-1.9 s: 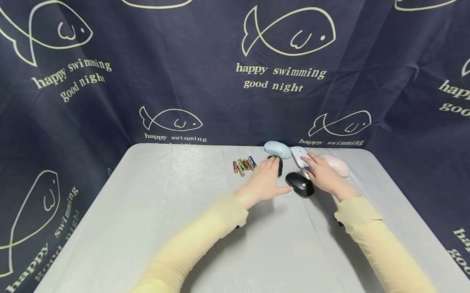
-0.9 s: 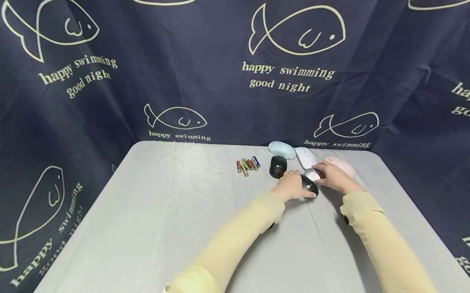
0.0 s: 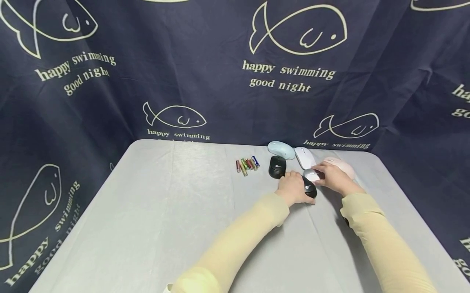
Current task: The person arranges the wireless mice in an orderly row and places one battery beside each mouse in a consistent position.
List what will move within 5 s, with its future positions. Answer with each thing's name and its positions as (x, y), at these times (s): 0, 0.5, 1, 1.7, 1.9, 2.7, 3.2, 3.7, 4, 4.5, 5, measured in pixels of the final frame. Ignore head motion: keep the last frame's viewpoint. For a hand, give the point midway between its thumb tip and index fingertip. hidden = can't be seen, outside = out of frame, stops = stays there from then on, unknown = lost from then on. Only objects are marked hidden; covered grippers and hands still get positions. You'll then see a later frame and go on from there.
black wireless mouse: (307, 186) (307, 186) (304, 190) (287, 189) (283, 188) (265, 190) (249, 191) (230, 190) (221, 188) (213, 181) (214, 179)
left hand: (311, 189) (311, 189) (308, 194) (291, 190) (288, 189) (270, 191) (254, 192) (236, 192) (227, 191) (218, 184) (219, 183)

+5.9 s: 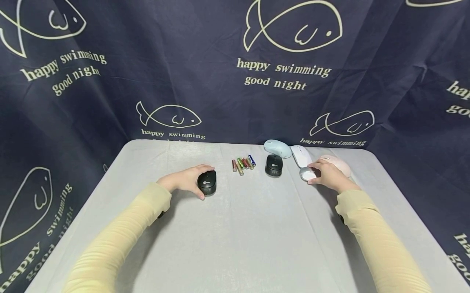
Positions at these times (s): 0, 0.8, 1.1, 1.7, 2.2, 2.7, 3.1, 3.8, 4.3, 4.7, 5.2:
left hand: (213, 184) (215, 182) (219, 179) (241, 170) (256, 163) (264, 154) (270, 155) (281, 161) (284, 161) (283, 164) (283, 168)

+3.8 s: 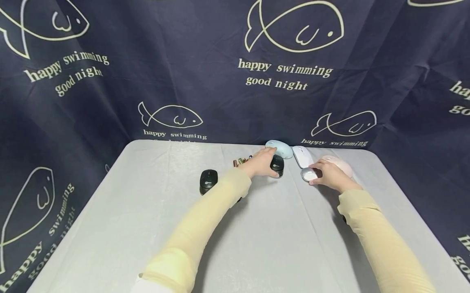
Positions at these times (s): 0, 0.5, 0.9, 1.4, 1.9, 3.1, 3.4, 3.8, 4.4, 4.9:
black wireless mouse: (277, 165) (279, 166) (278, 166) (278, 168) (278, 170) (274, 163) (268, 159) (260, 161) (254, 176) (248, 187)
left hand: (282, 161) (286, 162) (284, 164) (285, 168) (284, 172) (279, 165) (274, 161) (266, 164) (261, 178) (255, 189)

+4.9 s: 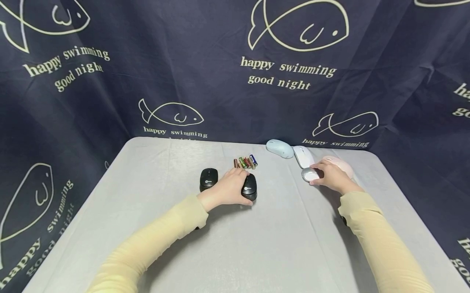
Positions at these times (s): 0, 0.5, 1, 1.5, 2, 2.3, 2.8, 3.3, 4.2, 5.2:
left hand: (255, 189) (251, 190) (253, 188) (254, 184) (253, 181) (254, 182) (254, 183) (254, 183) (226, 176) (217, 181)

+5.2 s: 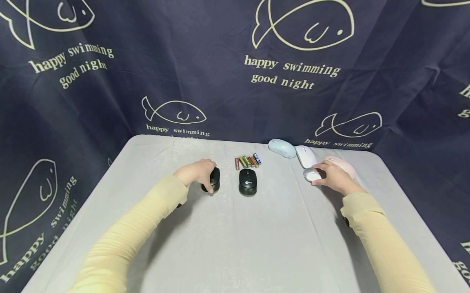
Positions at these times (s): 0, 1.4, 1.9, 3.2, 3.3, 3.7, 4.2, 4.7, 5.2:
silver wireless mouse: (314, 174) (314, 173) (314, 167) (294, 173) (292, 174) (285, 179) (283, 182) stops
right hand: (318, 175) (319, 176) (319, 172) (293, 165) (292, 166) (286, 173) (284, 176) stops

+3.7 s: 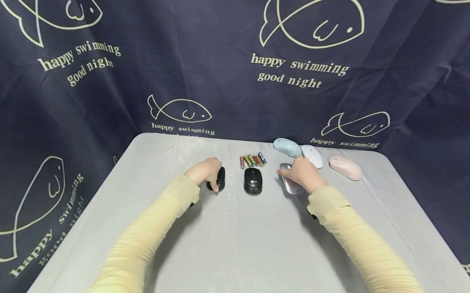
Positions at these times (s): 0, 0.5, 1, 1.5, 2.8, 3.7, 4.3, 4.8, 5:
right hand: (292, 172) (290, 176) (289, 175) (289, 176) (290, 175) (297, 171) (319, 158) (336, 158) (341, 158)

